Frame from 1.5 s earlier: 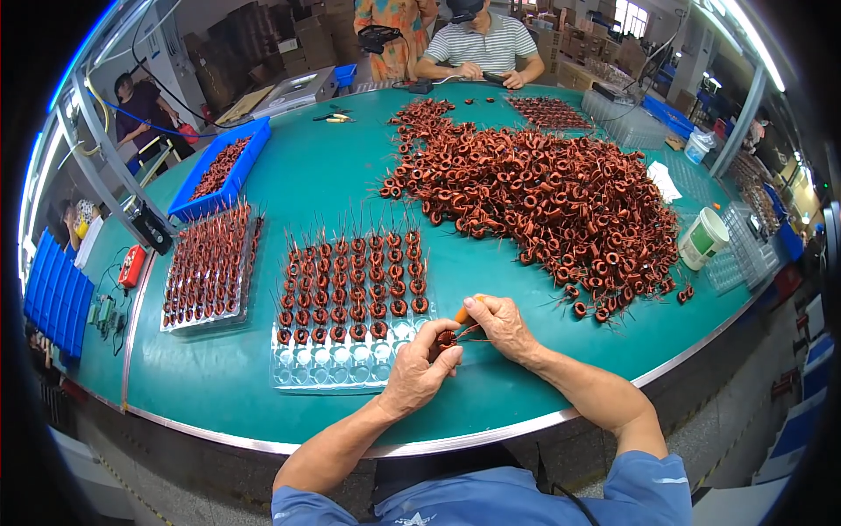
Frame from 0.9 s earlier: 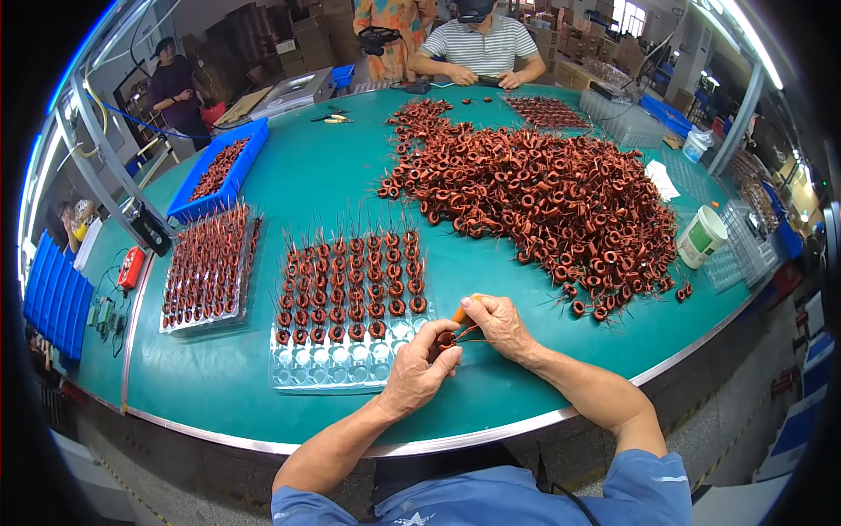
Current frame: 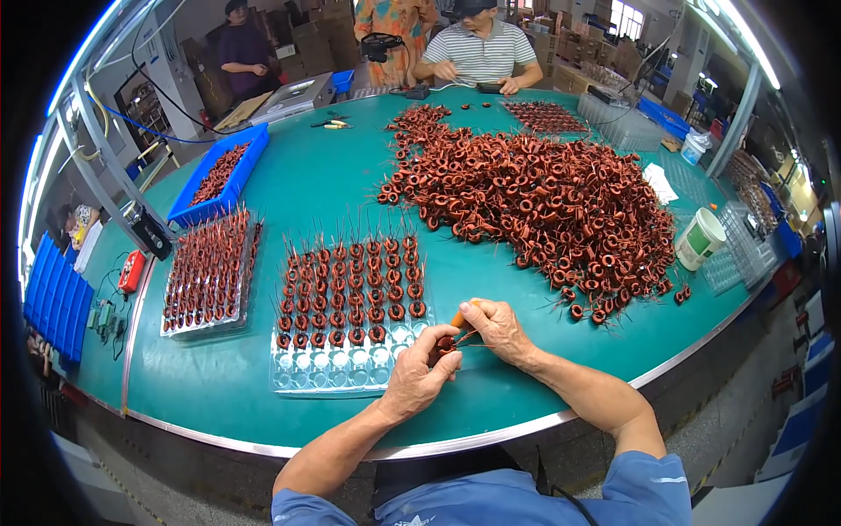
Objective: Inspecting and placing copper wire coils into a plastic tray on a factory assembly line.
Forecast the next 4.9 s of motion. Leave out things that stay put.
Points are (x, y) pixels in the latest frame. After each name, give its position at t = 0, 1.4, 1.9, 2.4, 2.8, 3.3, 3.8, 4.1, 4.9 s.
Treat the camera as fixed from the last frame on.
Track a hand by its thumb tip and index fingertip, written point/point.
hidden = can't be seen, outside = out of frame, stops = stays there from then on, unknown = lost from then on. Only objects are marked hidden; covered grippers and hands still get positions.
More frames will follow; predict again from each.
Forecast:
copper wire coil with leads: (444, 345) (446, 346) (448, 347) (447, 347) (426, 333) (412, 329) (422, 334) (432, 324) (429, 333)
left hand: (458, 355)/(457, 333) (459, 357)/(458, 335) (462, 359)/(460, 337) (462, 359)/(460, 337) (441, 342)/(437, 319) (426, 334)/(421, 314) (437, 338)/(431, 322) (442, 330)/(441, 310) (436, 338)/(443, 323)
right hand: (462, 305)/(459, 326) (462, 305)/(457, 327) (463, 305)/(459, 326) (462, 306)/(457, 325) (473, 294)/(457, 316) (456, 315)/(445, 325) (456, 318)/(448, 330) (472, 312)/(464, 316) (462, 330)/(454, 307)

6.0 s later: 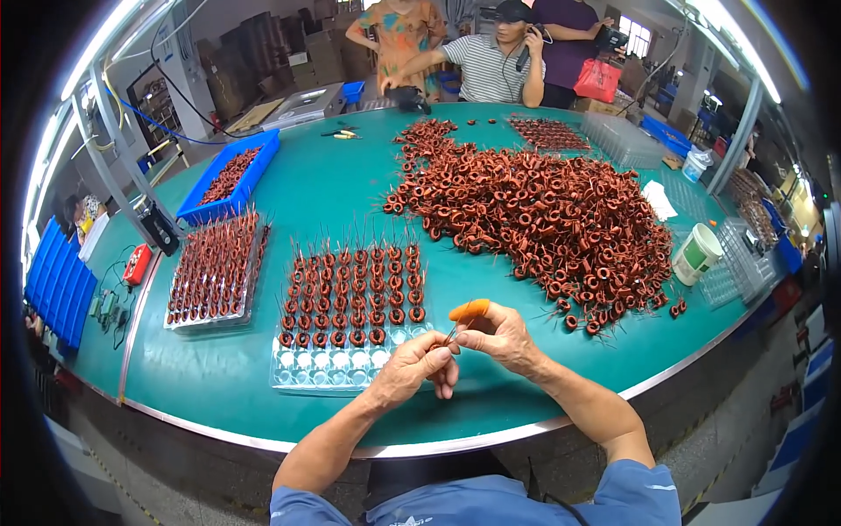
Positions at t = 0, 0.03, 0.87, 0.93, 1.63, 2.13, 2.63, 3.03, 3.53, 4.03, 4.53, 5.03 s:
copper wire coil with leads: (443, 347) (443, 347) (445, 344) (444, 345) (450, 356) (456, 366) (459, 368) (458, 370) (457, 365) (455, 363) (446, 347) (445, 348)
left hand: (447, 348)/(457, 353) (448, 350)/(457, 355) (440, 342)/(452, 331) (439, 343)/(451, 332) (441, 360)/(459, 346) (448, 374)/(465, 354) (454, 379)/(463, 357) (455, 380)/(463, 359) (452, 374)/(461, 357) (452, 372)/(461, 354) (451, 360)/(453, 336) (450, 362)/(451, 343)
right hand: (459, 334)/(454, 322) (460, 335)/(453, 322) (466, 329)/(463, 325) (467, 328)/(463, 326) (472, 330)/(466, 330) (474, 340)/(467, 339) (472, 340)/(465, 339) (470, 341)/(463, 340) (467, 336)/(460, 336) (471, 327)/(456, 332) (470, 321)/(463, 337) (458, 331)/(458, 342)

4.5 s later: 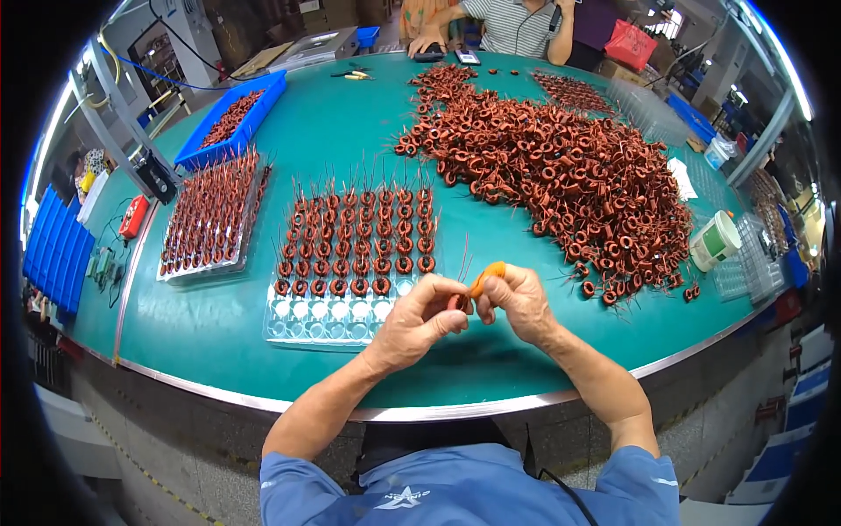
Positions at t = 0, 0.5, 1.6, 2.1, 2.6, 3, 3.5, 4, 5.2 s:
copper wire coil with leads: (457, 304) (455, 304) (455, 299) (445, 291) (450, 296) (456, 300) (469, 310) (451, 304) (416, 268)
left hand: (462, 319)/(465, 291) (459, 320)/(462, 298) (456, 299)/(469, 282) (454, 289)/(464, 286) (464, 301)/(459, 281) (470, 301)/(468, 280) (480, 315)/(476, 308) (463, 303)/(458, 299) (487, 352)/(488, 345)
right hand: (486, 277)/(475, 293) (470, 286)/(468, 298) (471, 291)/(461, 265) (480, 275)/(477, 262) (470, 290)/(470, 266) (508, 255)/(509, 241) (504, 250)/(495, 258) (485, 268)/(479, 273) (428, 250)/(425, 245)

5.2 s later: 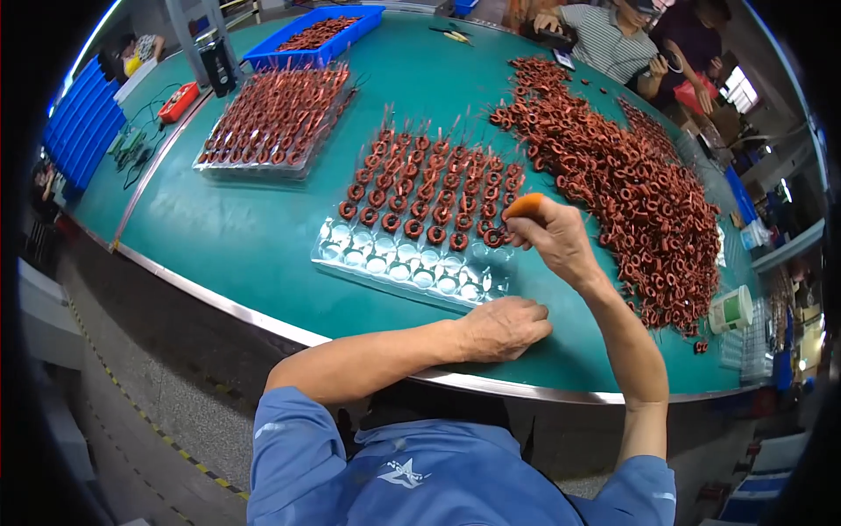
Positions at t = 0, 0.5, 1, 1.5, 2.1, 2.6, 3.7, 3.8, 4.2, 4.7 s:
copper wire coil with leads: (494, 237) (477, 250) stops
copper wire coil with leads: hidden hidden hidden (602, 205) (541, 259) (534, 286) (520, 276) (525, 279) (509, 268) (540, 267)
left hand: (530, 338)/(534, 332) (528, 338)/(535, 334) (525, 335)/(531, 331) (527, 334)/(532, 330) (535, 265)/(543, 242) (541, 287)/(548, 288) (535, 258)/(537, 268) (538, 262)/(537, 271) (513, 249)/(519, 262) (545, 254)/(549, 258)
right hand: (513, 223)/(510, 217) (598, 201)/(604, 184) (594, 204)/(603, 197) (606, 212)/(607, 210) (551, 247)/(556, 245) (547, 260)/(553, 243) (555, 258)/(556, 255) (557, 258)/(558, 256) (547, 250)/(536, 255) (583, 250)/(563, 253)

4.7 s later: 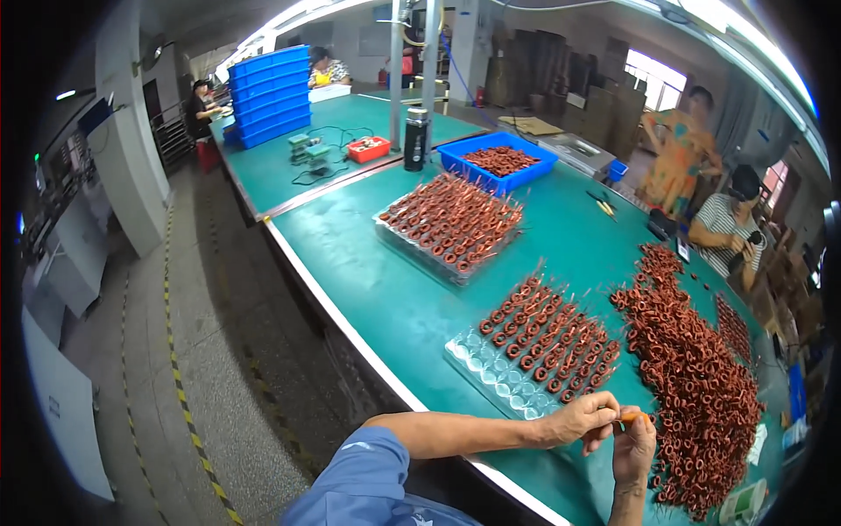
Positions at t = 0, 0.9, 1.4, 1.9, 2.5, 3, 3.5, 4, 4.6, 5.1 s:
copper wire coil with leads: (607, 421) (606, 412) (601, 422) (603, 424) (596, 410) (590, 418) (580, 428) (580, 431) (595, 418) (589, 419)
left hand: (615, 411)/(616, 416) (614, 416)/(618, 413) (617, 412)/(615, 426) (610, 437)/(619, 420) (603, 414)/(608, 413) (592, 426)/(597, 412) (573, 439)/(590, 427) (573, 441)/(589, 428) (597, 424)/(602, 413) (596, 419)/(598, 418)
right hand: (642, 418)/(627, 417) (652, 413)/(631, 418) (643, 415)/(633, 418) (640, 414)/(631, 416) (643, 412)/(626, 414) (612, 418)/(599, 426) (600, 424)/(594, 431) (599, 424)/(595, 432) (615, 421)/(606, 429) (606, 421)/(599, 426)

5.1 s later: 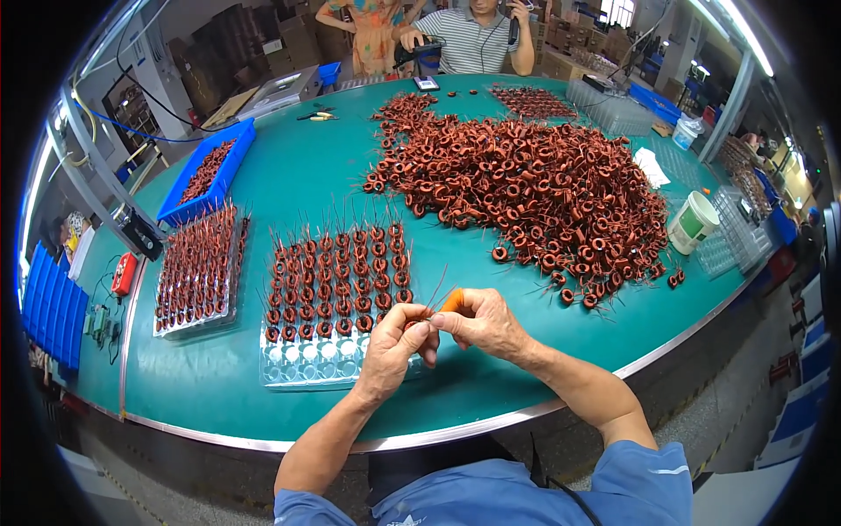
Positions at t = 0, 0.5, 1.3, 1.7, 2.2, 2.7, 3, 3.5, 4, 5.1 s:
copper wire coil with leads: (419, 329) (420, 333) (415, 322) (357, 296) (409, 316) (410, 316) (410, 316) hidden hidden hidden
copper wire coil with leads: hidden hidden hidden hidden hidden hidden hidden (558, 317) (424, 307) (423, 318)
left hand: (425, 324)/(431, 316) (423, 326)/(431, 323) (419, 315)/(425, 316) (376, 294)/(375, 292) (407, 311)/(404, 309) (403, 306)/(400, 297) (407, 309)/(405, 301) (412, 311)/(411, 304) (435, 327)/(415, 286) (415, 304)/(432, 304)
right hand: (435, 318)/(440, 322) (433, 318)/(432, 314) (440, 315)/(444, 294) (460, 289)/(465, 262) (467, 279)/(464, 265) (557, 278)/(556, 268) (554, 296)/(546, 288) (538, 297)/(539, 287) (429, 298)/(427, 295) (428, 307)/(434, 297)

